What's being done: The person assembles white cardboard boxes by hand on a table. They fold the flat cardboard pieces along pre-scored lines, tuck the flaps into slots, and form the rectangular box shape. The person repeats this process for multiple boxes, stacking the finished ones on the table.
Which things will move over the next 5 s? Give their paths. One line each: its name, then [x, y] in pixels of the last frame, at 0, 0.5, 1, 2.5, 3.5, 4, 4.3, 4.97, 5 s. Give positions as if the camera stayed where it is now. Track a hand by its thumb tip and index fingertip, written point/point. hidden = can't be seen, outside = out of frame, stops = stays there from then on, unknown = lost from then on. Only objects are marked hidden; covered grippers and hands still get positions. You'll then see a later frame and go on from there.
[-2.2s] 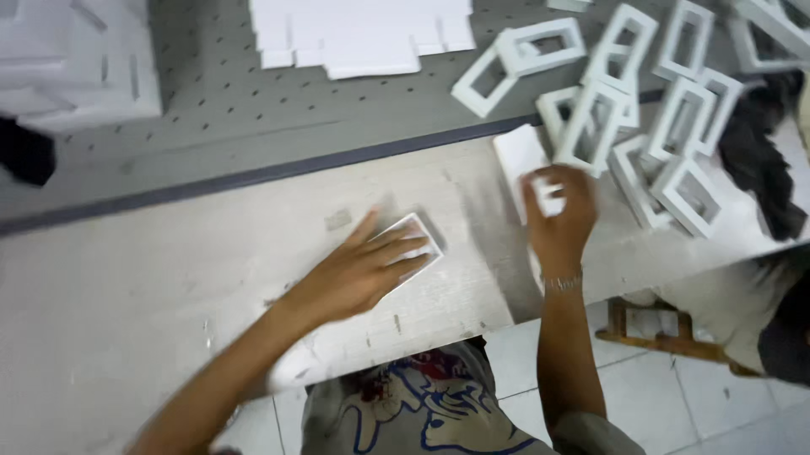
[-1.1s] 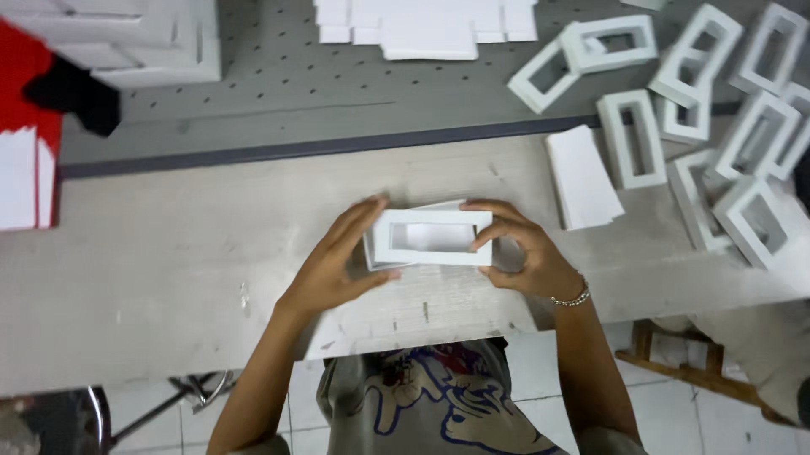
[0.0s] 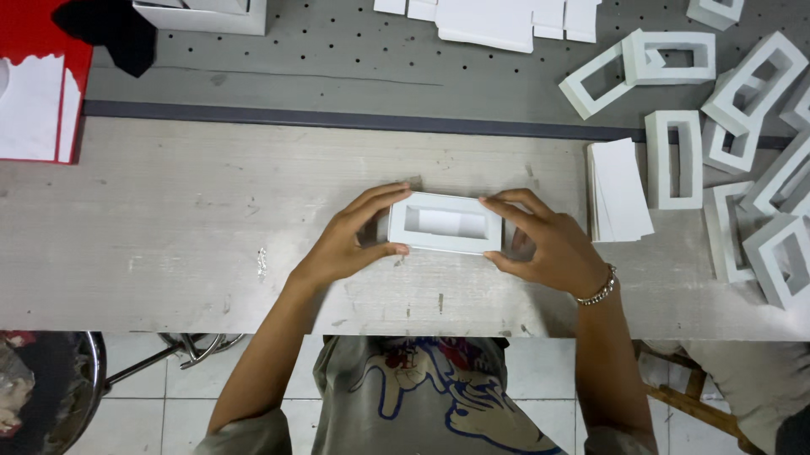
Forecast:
white folded cardboard box: [445, 225] [446, 226] [446, 224] [381, 144] outside stops
white rectangular foam insert: [445, 222] [445, 225] [447, 224] [380, 146] outside outside stops
flat white die-cut cardboard blank: [486, 18] [486, 18] [486, 18] [486, 18] [486, 18] [486, 18] [486, 18] outside outside
left hand: [408, 253]/[409, 193] [396, 230]/[410, 195] [398, 232]/[410, 211] [387, 191]/[401, 187] outside [403, 198]/[411, 156] [403, 200]/[410, 157] [395, 199]/[400, 158] [395, 199]/[400, 158]
right hand: [492, 256]/[480, 203] [488, 249]/[485, 202] [485, 246]/[477, 214] [521, 162]/[504, 147] [485, 173]/[490, 152] [572, 131]/[586, 122] [530, 62]/[538, 35] [494, 14]/[499, 24] [491, 15]/[496, 25]

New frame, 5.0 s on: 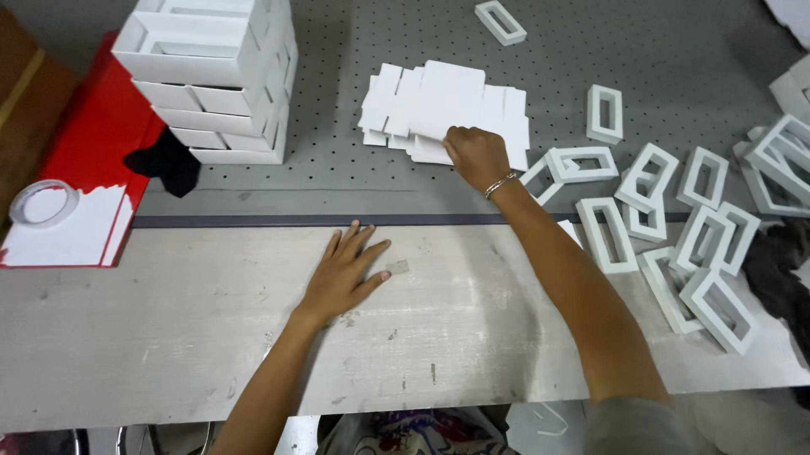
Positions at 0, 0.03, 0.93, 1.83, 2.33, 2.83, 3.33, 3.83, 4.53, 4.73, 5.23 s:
flat white die-cut cardboard blank: [453, 107] [453, 106] [435, 201] [419, 266] [419, 256] [418, 259] [422, 264] [422, 268] [420, 258] [418, 252] [419, 261]
left hand: [388, 277]/[390, 244] [388, 277]/[390, 244] [399, 265]/[397, 225] [371, 310]/[386, 287] [394, 277]/[391, 242] [427, 355]/[421, 277] [393, 278]/[370, 236] [389, 341]/[404, 326] [422, 351]/[417, 301] [431, 385]/[422, 295] [431, 362]/[422, 299]
right hand: [450, 143]/[455, 150] [448, 144]/[453, 150] [431, 255]/[439, 250] [478, 311]/[452, 289] [446, 286]/[474, 258] [411, 331]/[419, 279] [466, 282]/[488, 235] [463, 344]/[448, 328] [451, 343]/[448, 302] [423, 360]/[441, 298] [450, 360]/[451, 305]

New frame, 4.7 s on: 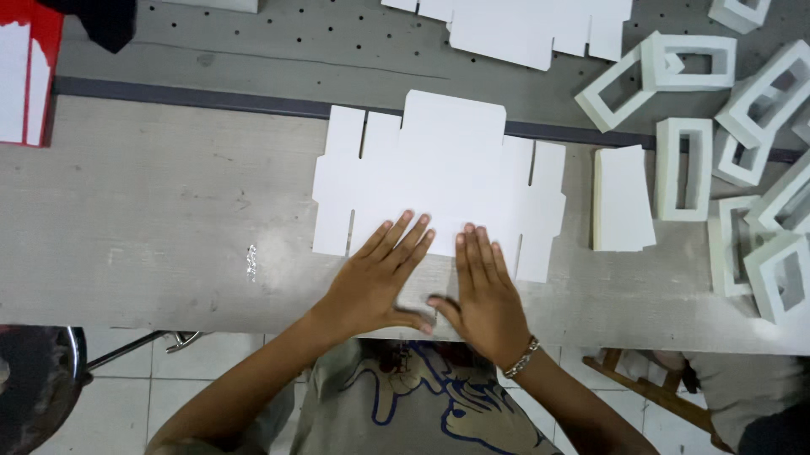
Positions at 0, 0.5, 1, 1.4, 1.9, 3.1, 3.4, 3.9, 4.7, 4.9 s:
flat white die-cut cardboard blank: [440, 190] [441, 197] [439, 194] [441, 197] [437, 187] [434, 255] [474, 154] [412, 197] [426, 202] [426, 199]
left hand: [431, 339]/[435, 235] [434, 312]/[434, 237] [424, 253]/[426, 228] [417, 210]/[447, 170] [461, 250]/[457, 161] [434, 312]/[432, 311] [397, 296]/[380, 225] [383, 275]/[424, 238] [377, 235]/[393, 206] [389, 219]/[379, 153]
right hand: [425, 301]/[456, 236] [456, 307]/[468, 246] [458, 248]/[454, 227] [462, 214]/[462, 174] [414, 248]/[441, 166] [482, 183]/[477, 130] [539, 177]/[580, 130] [450, 319]/[444, 304] [479, 245]/[468, 218] [464, 219]/[493, 169]

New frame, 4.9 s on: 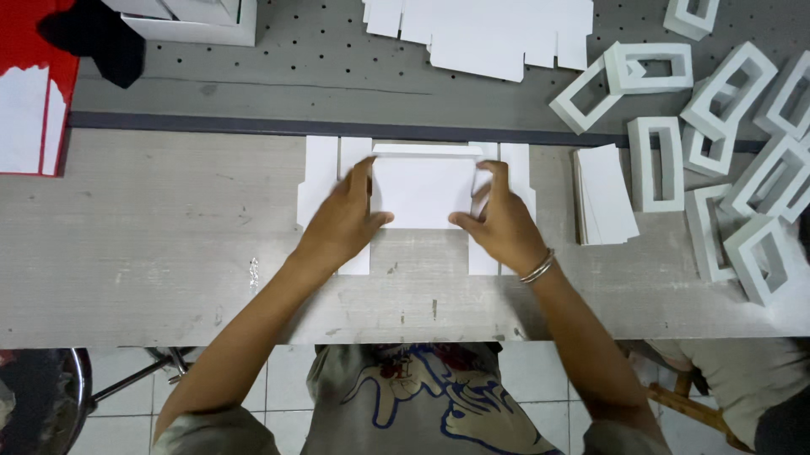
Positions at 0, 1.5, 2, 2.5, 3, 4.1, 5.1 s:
left hand: [386, 221]/[373, 161] [377, 257]/[396, 252] [390, 250]/[395, 216] [419, 327]/[410, 241] [415, 339]/[406, 238] [394, 260]/[401, 238] [430, 252]/[421, 181]
right hand: [457, 218]/[480, 169] [468, 265]/[458, 255] [452, 253]/[452, 203] [433, 301]/[441, 241] [430, 313]/[432, 242] [439, 260]/[433, 234] [412, 253]/[423, 184]

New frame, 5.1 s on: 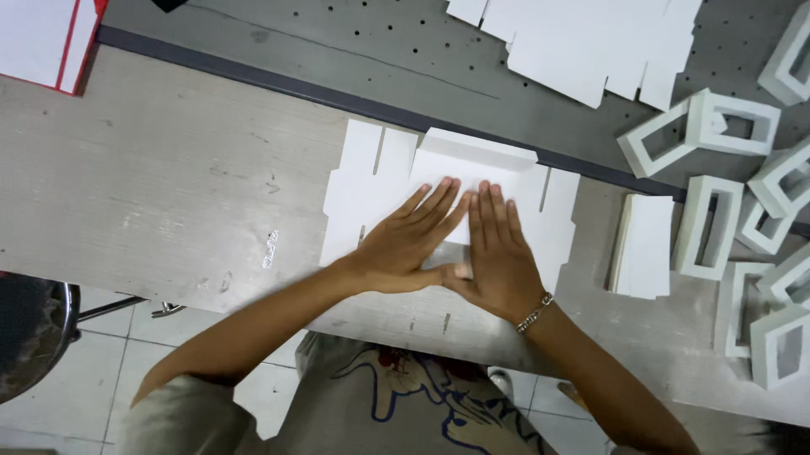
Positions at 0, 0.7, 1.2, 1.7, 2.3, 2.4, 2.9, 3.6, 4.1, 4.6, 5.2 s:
flat white die-cut cardboard blank: [453, 212] [456, 219] [448, 263] [457, 242] [474, 234] [470, 242] [479, 245] [485, 225] [477, 218] [485, 222] [483, 213]
left hand: [464, 276]/[471, 198] [478, 261]/[490, 176] [435, 293]/[446, 286] [408, 318]/[403, 264] [422, 374]/[445, 288] [414, 371]/[442, 302] [405, 329]/[440, 311] [429, 272]/[428, 192] [440, 337]/[460, 271] [453, 320]/[471, 242] [409, 317]/[433, 304]
right hand: [440, 267]/[469, 197] [423, 276]/[436, 196] [500, 237]/[533, 176] [516, 262]/[580, 246] [451, 361]/[441, 311] [450, 368]/[436, 315] [487, 353]/[473, 299] [503, 283]/[573, 229] [458, 329]/[476, 276] [458, 291]/[484, 239] [457, 340]/[460, 316]

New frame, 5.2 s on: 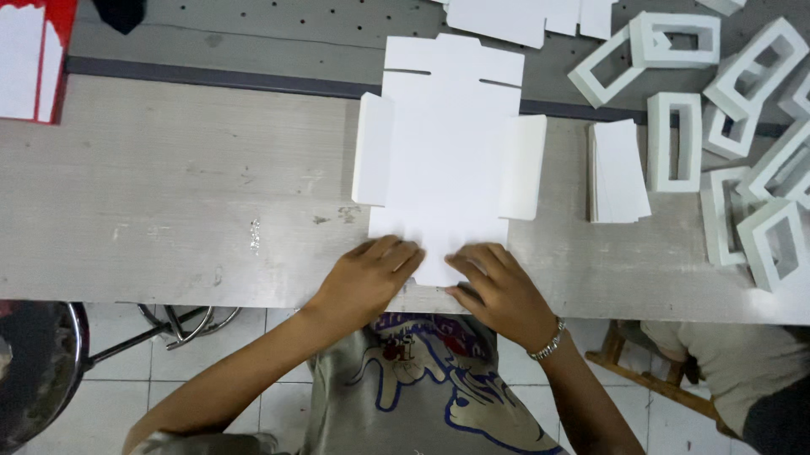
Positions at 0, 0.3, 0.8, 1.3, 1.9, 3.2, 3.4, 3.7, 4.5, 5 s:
flat white die-cut cardboard blank: [447, 161] [447, 152] [450, 143] [446, 139] [448, 140] [449, 123] [466, 136] [444, 152] stops
left hand: [398, 274]/[417, 257] [405, 260]/[418, 248] [424, 218]/[435, 209] [433, 246]/[440, 207] [422, 201]/[427, 188] [397, 180]/[402, 178] [395, 152]/[398, 148] [364, 198]/[369, 183] [364, 180]/[360, 175] [368, 169]/[361, 150]
right hand: [448, 287]/[445, 263] [467, 265]/[450, 236] [460, 213]/[466, 203] [443, 252]/[441, 206] [457, 213]/[455, 188] [449, 225]/[433, 210] [409, 207]/[397, 186] [386, 244]/[378, 194] [391, 180]/[399, 178] [384, 170]/[386, 157]

